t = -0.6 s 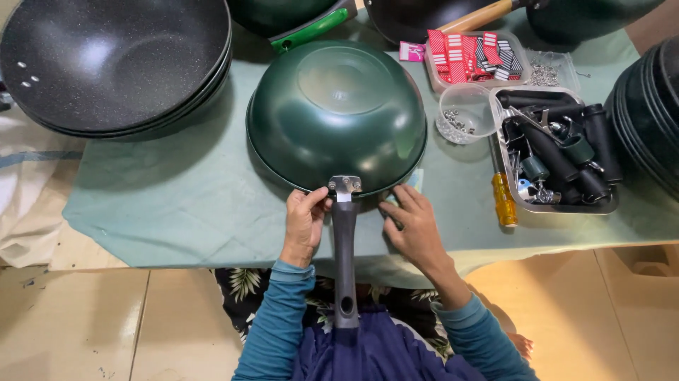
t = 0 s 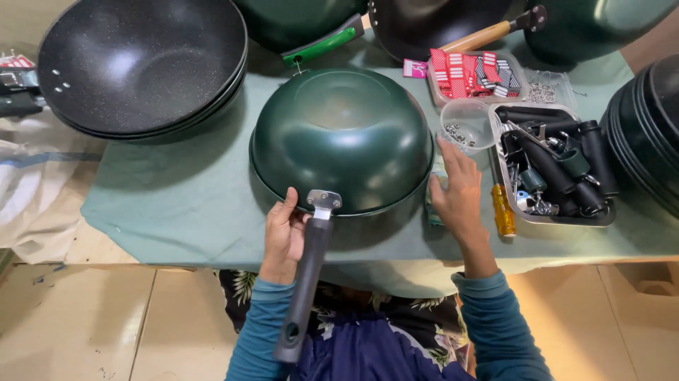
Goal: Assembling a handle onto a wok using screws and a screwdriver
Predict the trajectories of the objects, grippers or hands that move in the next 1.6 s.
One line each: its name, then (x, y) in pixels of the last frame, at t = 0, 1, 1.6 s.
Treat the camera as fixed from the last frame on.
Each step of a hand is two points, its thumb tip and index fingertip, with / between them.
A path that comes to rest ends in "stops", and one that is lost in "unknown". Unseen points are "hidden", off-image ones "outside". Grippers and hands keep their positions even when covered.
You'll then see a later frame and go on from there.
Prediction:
green wok with black handle: (342, 141) (384, 145) (353, 142)
left hand: (293, 189)/(299, 206) (242, 216)/(258, 212) (245, 194)/(269, 170)
right hand: (434, 177)/(440, 141) (503, 81)/(513, 73) (384, 35)/(402, 32)

